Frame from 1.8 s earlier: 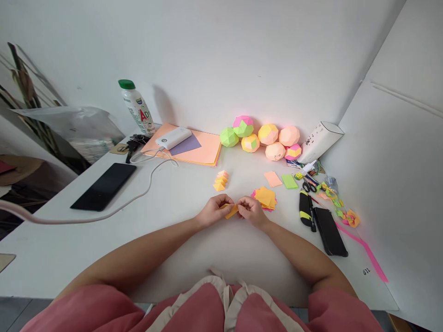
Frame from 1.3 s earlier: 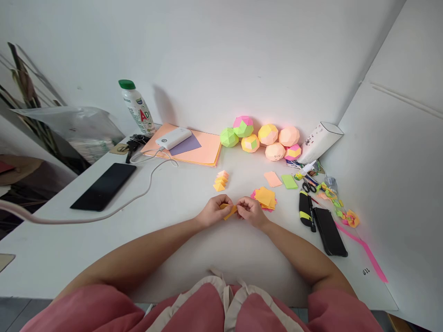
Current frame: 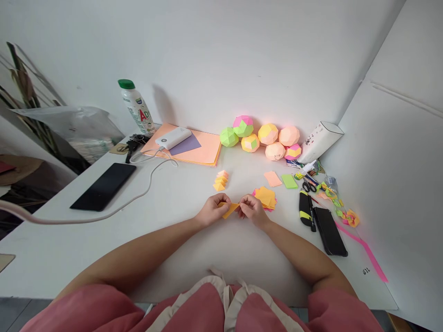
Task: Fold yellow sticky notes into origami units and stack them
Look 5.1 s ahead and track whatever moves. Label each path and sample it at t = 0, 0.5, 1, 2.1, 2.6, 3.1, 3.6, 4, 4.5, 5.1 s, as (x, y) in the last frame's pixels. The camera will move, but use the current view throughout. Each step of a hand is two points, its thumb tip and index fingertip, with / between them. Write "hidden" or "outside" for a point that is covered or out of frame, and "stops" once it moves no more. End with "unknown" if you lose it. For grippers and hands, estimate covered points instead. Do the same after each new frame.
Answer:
yellow-orange sticky note: (230, 210) (231, 210) (231, 210) (230, 211) (233, 208) (233, 206) (236, 200) stops
left hand: (230, 205)/(228, 206) (231, 205)/(228, 207) (231, 205)/(228, 206) (233, 206)/(229, 208) (230, 198)/(227, 202) (230, 196)/(228, 200) (231, 198)/(228, 195) (232, 199)/(230, 195) (235, 202)/(231, 204) (232, 203)/(228, 202)

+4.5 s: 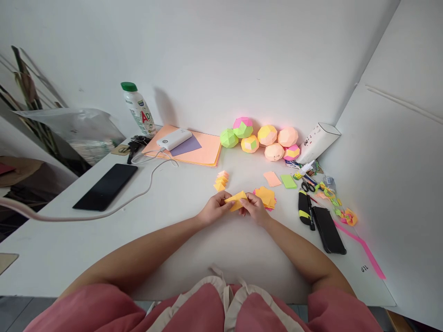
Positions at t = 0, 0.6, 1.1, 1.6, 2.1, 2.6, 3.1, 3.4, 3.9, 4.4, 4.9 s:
left hand: (235, 202)/(232, 203) (233, 203)/(228, 201) (226, 207)/(228, 199) (232, 195)/(231, 201) (231, 194)/(231, 201) (228, 199)/(233, 206) (235, 205)/(234, 207) (233, 210)/(232, 210) (233, 208)/(231, 207) (229, 198)/(226, 202) (232, 197)/(233, 199)
right hand: (242, 199)/(241, 204) (238, 203)/(237, 200) (238, 208)/(234, 201) (236, 209)/(235, 199) (236, 209)/(236, 203) (239, 204)/(237, 204) (237, 205)/(236, 203) (238, 207)/(238, 205) (241, 204)/(241, 200) (244, 200)/(244, 197) (240, 206)/(237, 202)

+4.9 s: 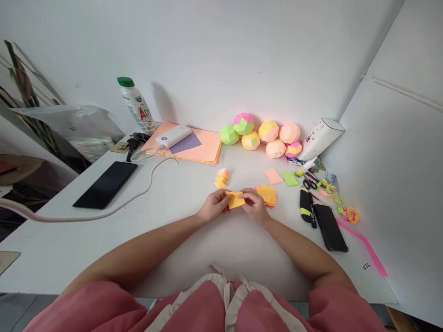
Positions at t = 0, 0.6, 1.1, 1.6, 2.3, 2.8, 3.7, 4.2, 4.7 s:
left hand: (233, 195)/(234, 197) (233, 196)/(236, 199) (237, 201)/(238, 201) (237, 202)/(238, 202) (235, 199)/(234, 200) (236, 198)/(233, 200) (237, 200)/(233, 205) stops
right hand: (241, 204)/(238, 200) (238, 203)/(236, 203) (241, 200)/(242, 203) (241, 200)/(242, 203) (241, 198)/(243, 191) (240, 197)/(241, 204) stops

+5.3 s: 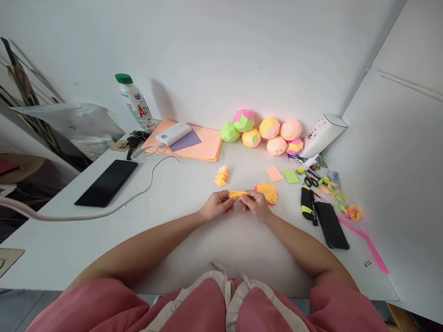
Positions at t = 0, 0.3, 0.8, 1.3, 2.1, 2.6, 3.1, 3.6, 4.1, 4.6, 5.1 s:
left hand: (236, 198)/(230, 205) (237, 200)/(232, 204) (237, 204)/(234, 206) (235, 200)/(232, 203) (235, 204)/(232, 204) (235, 197)/(228, 197) (233, 195)/(233, 191) (236, 200)/(239, 198) (237, 199)/(230, 195) (235, 203)/(242, 194) (234, 202)/(243, 195)
right hand: (242, 196)/(242, 203) (241, 197)/(242, 203) (240, 204)/(239, 204) (244, 199)/(246, 201) (241, 199)/(242, 203) (242, 196)/(244, 200) (243, 200)/(250, 194) (242, 197)/(241, 194) (238, 203)/(245, 207) (238, 203)/(249, 206) (238, 204)/(249, 207)

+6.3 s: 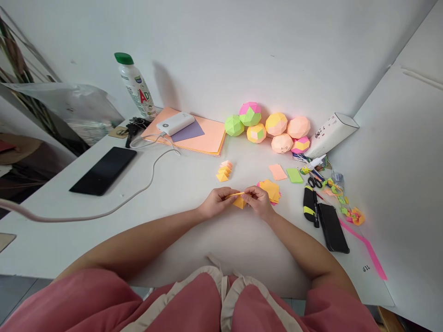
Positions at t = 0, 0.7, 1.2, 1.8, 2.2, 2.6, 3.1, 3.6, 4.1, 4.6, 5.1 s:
left hand: (237, 196)/(242, 197) (238, 196)/(239, 201) (238, 196)/(238, 201) (237, 198)/(239, 194) (236, 195)/(238, 190) (237, 196)/(237, 188) (238, 193)/(238, 192) (237, 192)/(235, 194) (236, 191)/(232, 193) stops
right hand: (243, 195)/(244, 196) (241, 195)/(243, 196) (242, 196)/(243, 197) (244, 194)/(243, 196) (243, 194)/(241, 190) (242, 195)/(238, 191) (241, 197)/(236, 194) (241, 198)/(235, 196) stops

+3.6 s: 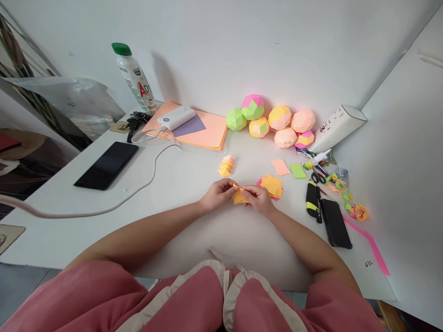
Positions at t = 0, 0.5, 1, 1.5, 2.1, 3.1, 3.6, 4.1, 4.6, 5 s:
right hand: (243, 193)/(238, 191) (243, 192)/(237, 192) (243, 192)/(238, 193) (242, 193)/(237, 192) (242, 193)/(238, 194) (241, 193)/(237, 195) (243, 192)/(240, 194) (242, 194)/(243, 195) (244, 195)/(245, 197) (244, 196)/(245, 197)

